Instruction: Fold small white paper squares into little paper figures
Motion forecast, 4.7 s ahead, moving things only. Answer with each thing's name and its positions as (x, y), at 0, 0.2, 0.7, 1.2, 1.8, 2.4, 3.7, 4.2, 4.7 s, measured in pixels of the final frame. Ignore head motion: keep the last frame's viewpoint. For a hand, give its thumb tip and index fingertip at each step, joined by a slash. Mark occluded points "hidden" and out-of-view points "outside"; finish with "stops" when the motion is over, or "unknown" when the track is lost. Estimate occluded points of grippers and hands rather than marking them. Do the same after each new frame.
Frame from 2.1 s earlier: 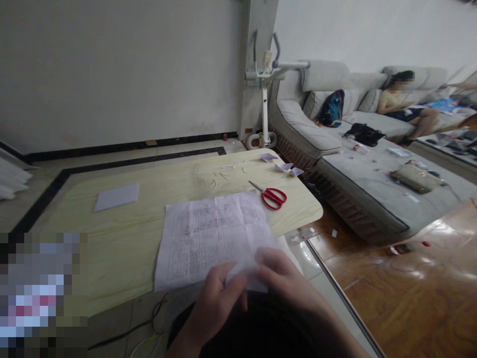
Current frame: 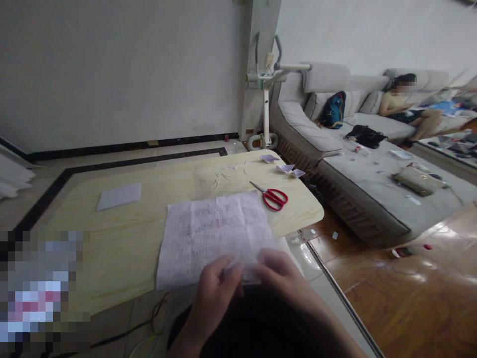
small folded white paper: (245, 267) (245, 265) (247, 274) (248, 274) (250, 277) (252, 276) (252, 267) (254, 269) (253, 266)
left hand: (244, 263)/(240, 281) (245, 265)/(242, 276) (251, 268)/(246, 288) (249, 271)/(246, 274) (258, 277)/(259, 275) (254, 285)/(254, 294) (244, 263)/(240, 286) (247, 264)/(249, 275) (243, 258)/(246, 267)
right hand: (250, 264)/(262, 278) (250, 265)/(263, 280) (251, 269)/(269, 284) (253, 267)/(266, 285) (251, 267)/(265, 281) (252, 265)/(260, 280) (251, 275)/(246, 291) (248, 286)/(249, 293) (246, 274)/(246, 284)

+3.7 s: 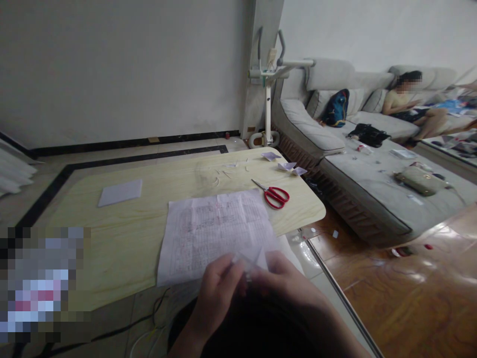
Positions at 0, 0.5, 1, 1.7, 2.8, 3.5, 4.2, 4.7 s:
left hand: (245, 260)/(241, 283) (248, 261)/(250, 272) (244, 255)/(247, 264) (244, 253)/(247, 258) (243, 254)/(245, 262) (238, 254)/(241, 263) (238, 252)/(240, 259) (240, 255)/(241, 265)
right hand: (252, 272)/(247, 288) (249, 283)/(249, 290) (248, 271)/(247, 281) (247, 272)/(253, 279) (251, 255)/(256, 268) (248, 258)/(252, 265) (252, 268)/(250, 249) (250, 272)/(246, 275)

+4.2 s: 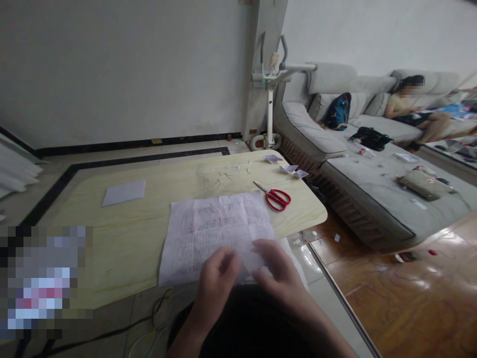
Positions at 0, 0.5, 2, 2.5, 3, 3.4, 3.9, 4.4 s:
left hand: (240, 254)/(241, 261) (241, 257)/(242, 267) (249, 260)/(251, 274) (246, 260)/(239, 278) (250, 262)/(251, 269) (243, 261)/(244, 270) (245, 259)/(235, 278) (245, 261)/(239, 279)
right hand: (253, 270)/(252, 251) (251, 274)/(247, 277) (252, 259)/(257, 264) (253, 259)/(258, 272) (253, 258)/(258, 273) (252, 259)/(258, 276) (251, 265)/(255, 272) (249, 271)/(256, 279)

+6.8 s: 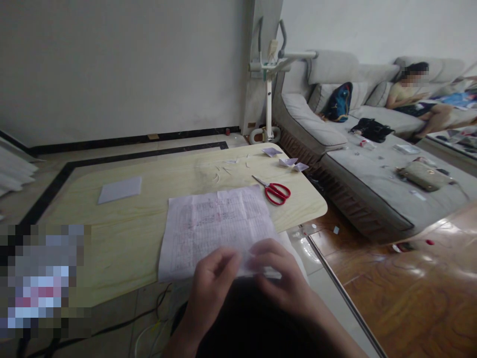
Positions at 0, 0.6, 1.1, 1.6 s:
left hand: (240, 255)/(242, 265) (251, 266)/(253, 257) (243, 254)/(242, 266) (239, 256)/(235, 278)
right hand: (261, 276)/(249, 270) (256, 263)/(259, 261) (250, 257)/(253, 262) (252, 255)/(260, 271)

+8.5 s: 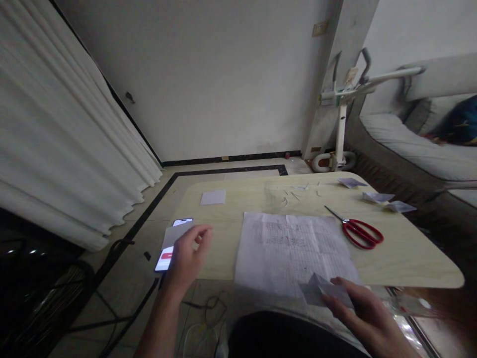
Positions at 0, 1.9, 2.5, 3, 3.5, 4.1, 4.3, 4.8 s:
small folded white paper: (326, 292) (334, 296) (347, 297) (338, 298) (328, 297) (329, 297) (331, 306) (332, 312)
right hand: (326, 294)/(324, 291) (322, 292)/(326, 304) (340, 297)/(333, 299) (346, 314)/(346, 307) (342, 312)/(338, 306) (336, 305)/(344, 318) (334, 311)/(341, 323) (326, 313)/(332, 328)

